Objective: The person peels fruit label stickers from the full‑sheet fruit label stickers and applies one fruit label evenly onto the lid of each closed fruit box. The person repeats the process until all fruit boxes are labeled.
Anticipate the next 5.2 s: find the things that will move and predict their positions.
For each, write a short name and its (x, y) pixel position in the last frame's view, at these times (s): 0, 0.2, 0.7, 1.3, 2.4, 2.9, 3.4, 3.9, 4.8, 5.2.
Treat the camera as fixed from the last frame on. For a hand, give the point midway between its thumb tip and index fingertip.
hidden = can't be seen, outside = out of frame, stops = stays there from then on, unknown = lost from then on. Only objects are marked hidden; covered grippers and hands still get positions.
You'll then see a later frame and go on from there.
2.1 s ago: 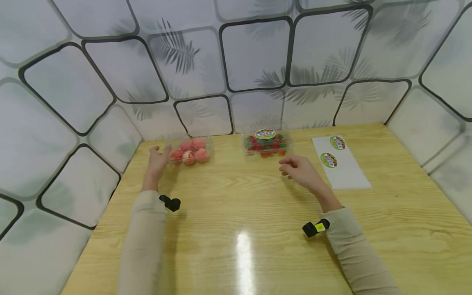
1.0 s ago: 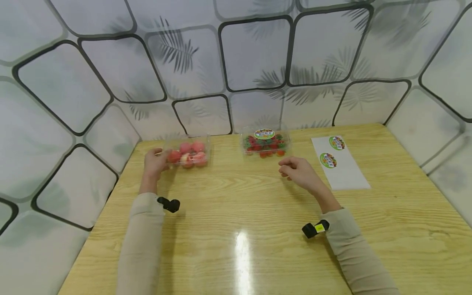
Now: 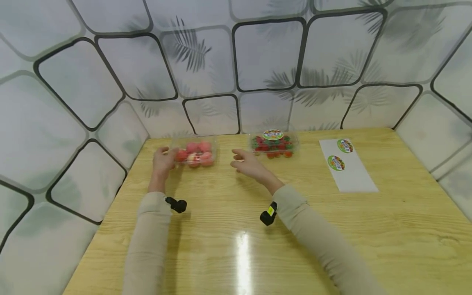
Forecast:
clear plastic box of peaches: (195, 152) (194, 153) (195, 154) (195, 156) (196, 159) (201, 160) (207, 162) (217, 162) (237, 169) (250, 170)
left hand: (173, 147) (171, 147) (173, 149) (172, 151) (169, 156) (174, 158) (178, 162) (189, 159) (208, 160) (219, 163)
right hand: (232, 156) (223, 153) (212, 157) (212, 160) (217, 164) (224, 166) unknown

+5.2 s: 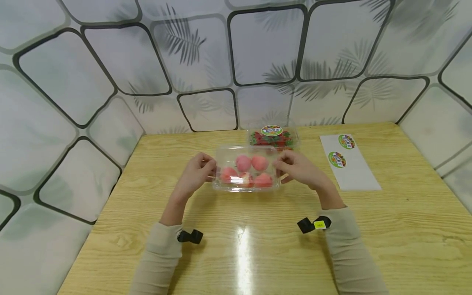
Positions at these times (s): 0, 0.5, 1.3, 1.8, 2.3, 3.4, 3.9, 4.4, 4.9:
clear plastic box of peaches: (247, 169) (259, 173) (265, 180) stops
left hand: (215, 161) (228, 167) (236, 175) (237, 173) (240, 168) stops
right hand: (275, 165) (287, 169) (291, 173) (292, 172) (292, 172) (324, 151) (343, 147) (352, 157) (352, 158)

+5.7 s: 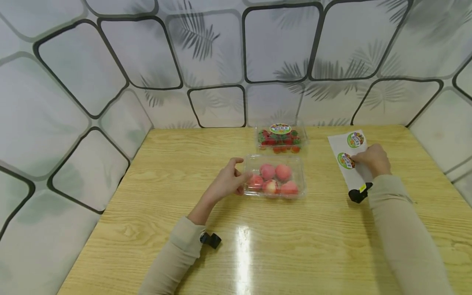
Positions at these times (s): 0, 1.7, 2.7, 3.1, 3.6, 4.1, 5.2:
white sheet of fruit label stickers: (357, 162) (367, 146) (352, 138) (349, 134) (341, 134) (327, 135) (289, 145)
left hand: (248, 166) (248, 166) (249, 166) (249, 166) (246, 164) (248, 152) (291, 150)
right hand: (358, 158) (375, 139) (360, 129) (354, 125) (342, 129) (326, 133) (292, 166)

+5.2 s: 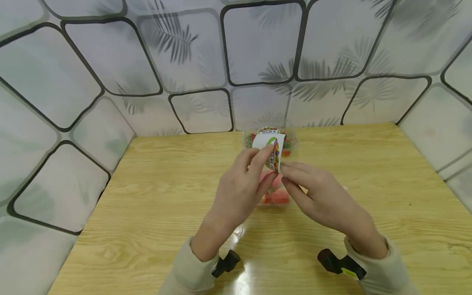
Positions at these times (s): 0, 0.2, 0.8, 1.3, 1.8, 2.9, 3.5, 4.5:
white sheet of fruit label stickers: (271, 157) (273, 157) (281, 164) (272, 160) (270, 158) (274, 167) (275, 162) (273, 162)
left hand: (276, 160) (277, 161) (275, 172) (271, 174) (271, 178) (275, 172) stops

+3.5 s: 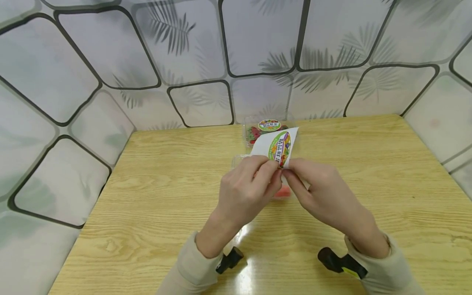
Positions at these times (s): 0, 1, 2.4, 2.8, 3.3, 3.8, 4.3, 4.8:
white sheet of fruit label stickers: (275, 156) (273, 156) (277, 161) (279, 162) (281, 162) (283, 164) stops

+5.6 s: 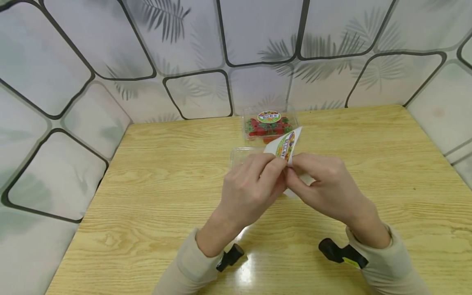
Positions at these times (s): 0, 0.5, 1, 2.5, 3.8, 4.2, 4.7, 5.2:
white sheet of fruit label stickers: (284, 157) (283, 158) (285, 158) (287, 158) (287, 159) (287, 158) (289, 161) (289, 165)

